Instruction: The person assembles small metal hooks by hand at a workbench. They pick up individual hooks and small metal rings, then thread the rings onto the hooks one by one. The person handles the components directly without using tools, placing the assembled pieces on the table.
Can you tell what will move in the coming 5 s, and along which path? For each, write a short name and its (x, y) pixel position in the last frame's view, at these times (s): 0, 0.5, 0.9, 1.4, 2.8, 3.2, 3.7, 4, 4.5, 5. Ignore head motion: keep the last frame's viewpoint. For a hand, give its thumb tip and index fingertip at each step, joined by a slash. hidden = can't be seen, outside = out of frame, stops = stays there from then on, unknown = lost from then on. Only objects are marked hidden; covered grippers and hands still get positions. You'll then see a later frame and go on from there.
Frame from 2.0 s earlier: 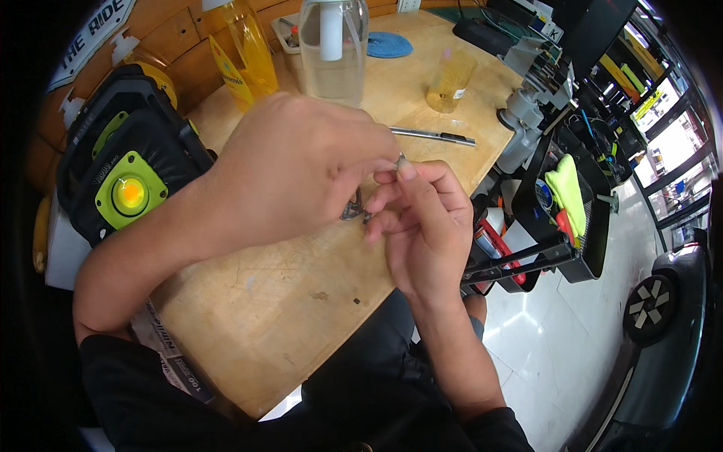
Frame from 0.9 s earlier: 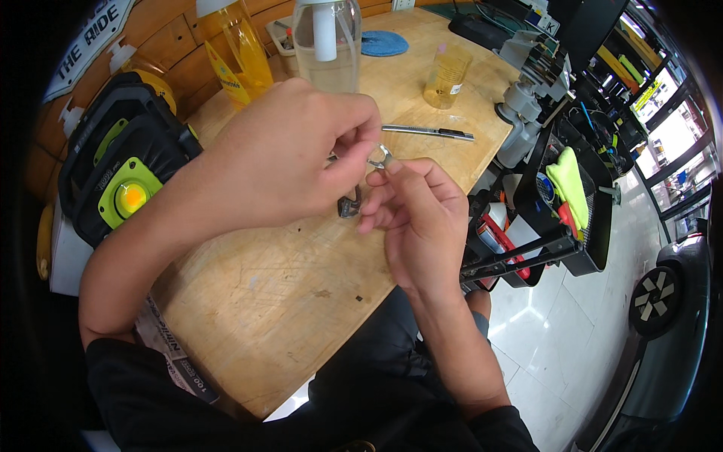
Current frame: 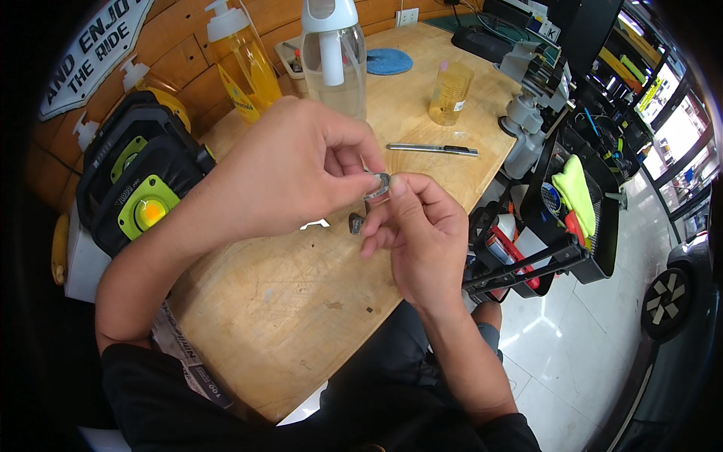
small curved silver metal hook: (381, 185) (390, 173) (392, 174) (395, 176) (393, 181) (398, 179) (406, 163) (410, 180) (407, 188) (404, 167)
left hand: (367, 181)/(378, 171) (372, 182)/(388, 163) (392, 180)/(393, 174) (379, 173)/(392, 164) (378, 175)/(396, 168) (379, 177)/(385, 171) (390, 164)/(391, 167) (381, 176)/(396, 158) (376, 208)/(394, 193) (371, 202)/(388, 184)
right hand: (396, 184)/(377, 184) (394, 188)/(383, 178) (393, 194)/(385, 178) (394, 194)/(389, 176) (394, 197)/(386, 181) (409, 196)/(412, 166) (399, 183)/(391, 174) (427, 182)/(406, 197) (424, 186)/(400, 198) (416, 177)/(393, 172)

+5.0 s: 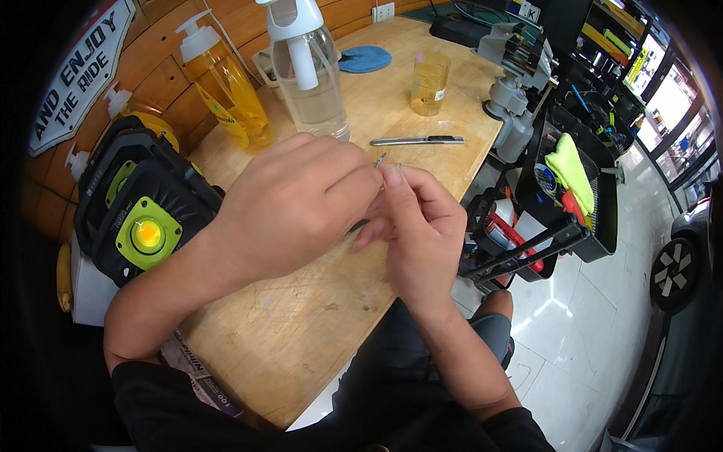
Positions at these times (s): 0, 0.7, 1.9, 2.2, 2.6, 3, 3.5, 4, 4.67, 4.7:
small curved silver metal hook: (384, 163) (384, 180) (381, 178) (388, 176) (388, 181) (385, 178) hidden hidden (379, 182) (379, 182)
left hand: (355, 201)/(368, 181) (353, 198)/(371, 179) (356, 198)/(365, 187) (357, 191)/(370, 175) (357, 198)/(366, 182) (349, 204)/(361, 185) (351, 205)/(361, 189) (350, 210)/(364, 191) (349, 178)/(356, 162) (347, 171)/(353, 155)
right hand: (397, 171)/(374, 168) (403, 170)/(387, 184) (392, 170)/(376, 173) (408, 164)/(382, 169) (410, 166)/(389, 175) (406, 164)/(388, 174) (404, 164)/(386, 177) (403, 164)/(388, 178) (403, 163)/(385, 172) (403, 161)/(385, 170)

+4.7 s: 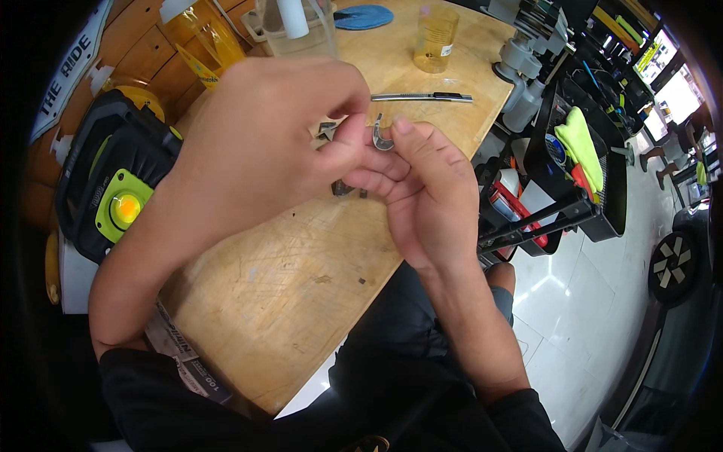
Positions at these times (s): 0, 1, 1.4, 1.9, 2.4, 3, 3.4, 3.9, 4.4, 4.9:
small curved silver metal hook: (380, 138) (386, 137) (379, 143) (382, 161) (384, 150) (386, 136) (394, 145) (389, 155) stops
left hand: (342, 125)/(349, 105) (374, 114)/(404, 116) (366, 120)/(395, 120) (378, 143)/(397, 137) (379, 142)/(396, 139) (373, 127)/(397, 118) (384, 165)/(404, 122) (376, 170)/(399, 138) stops
right hand: (408, 114)/(386, 125) (406, 134)/(388, 136) (392, 157)/(380, 140) (389, 167)/(381, 156) (385, 163)/(379, 155) (401, 156)/(388, 145) (409, 155)/(395, 144) (402, 157)/(386, 164) (402, 156)/(387, 169) (409, 154)/(389, 162)

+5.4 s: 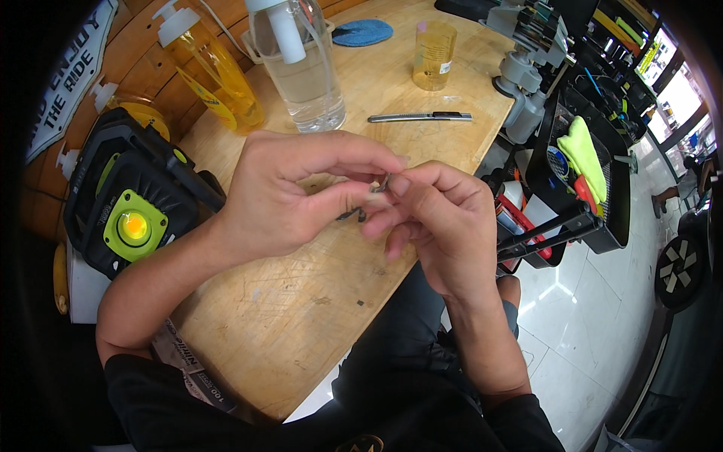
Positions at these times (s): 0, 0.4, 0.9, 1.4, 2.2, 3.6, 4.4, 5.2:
left hand: (374, 198)/(391, 165) (372, 192)/(392, 161) (374, 191)/(396, 163) (371, 186)/(392, 154) (369, 181)/(389, 153) (358, 185)/(383, 158) (371, 170)/(386, 169) (373, 174)/(386, 170)
right hand: (403, 180)/(385, 184) (404, 179)/(386, 178) (405, 179)/(390, 179) (410, 178)/(391, 177) (407, 173)/(385, 171) (379, 170)/(383, 176) (392, 181)/(395, 173) (391, 175)/(396, 167)

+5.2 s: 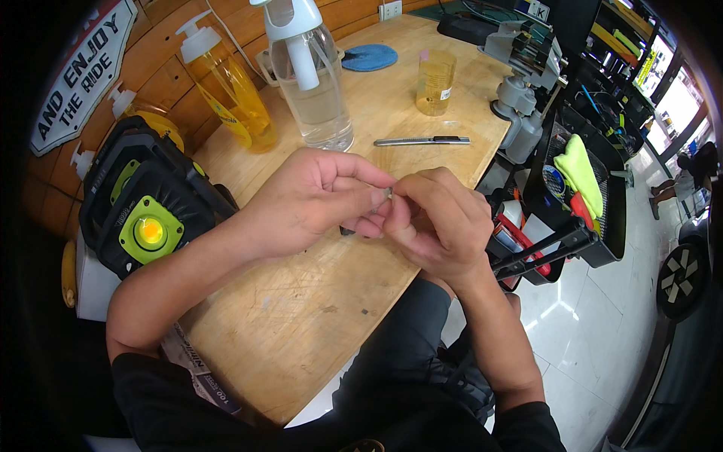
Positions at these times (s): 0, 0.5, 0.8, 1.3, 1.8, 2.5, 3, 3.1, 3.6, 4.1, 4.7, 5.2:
small curved silver metal hook: (389, 194) (381, 201) (379, 207) (388, 201) (395, 201) (384, 182) (406, 173) (406, 179) (393, 192) (386, 187) (386, 192) (394, 185)
left hand: (379, 195)/(391, 191) (371, 185)/(387, 191) (374, 191)/(385, 197) (385, 193)/(393, 198) (384, 191)/(392, 196) (376, 170)/(386, 166) (383, 176)/(389, 174) (387, 183)/(392, 170) (373, 186)/(379, 179) (360, 186)/(363, 178) (350, 196)/(357, 184) (376, 193)/(367, 184)
right hand: (395, 196)/(399, 188) (390, 195)/(396, 188) (390, 198)/(396, 190) (394, 199)/(403, 190) (403, 199)/(410, 191) (409, 198)/(408, 178) (407, 185)/(405, 196) (409, 187)/(404, 206) (398, 195)/(395, 214) (375, 211)/(378, 199) (394, 200)/(395, 209) (399, 187)/(395, 198)

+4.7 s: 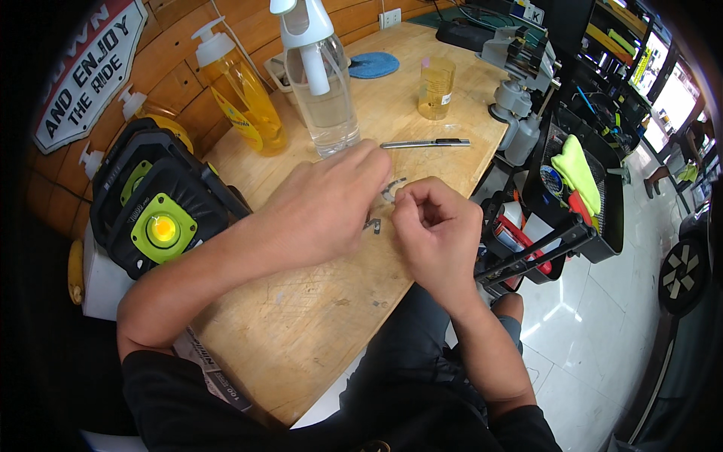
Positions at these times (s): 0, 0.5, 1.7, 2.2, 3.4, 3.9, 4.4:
small curved silver metal hook: (393, 190) (401, 183) (404, 186) (397, 192) (400, 185) (410, 182) (411, 187)
left hand: (360, 194)/(367, 182) (385, 190)/(377, 182) (362, 165)/(330, 171) (409, 234)/(453, 85) (384, 198)/(367, 196) (398, 195)/(390, 200) (388, 201)/(383, 198)
right hand: (401, 197)/(402, 206) (406, 184)/(402, 195) (412, 184)/(407, 202) (406, 192)/(406, 208) (406, 189)/(407, 205) (407, 185)/(406, 202) (424, 186)/(416, 198)

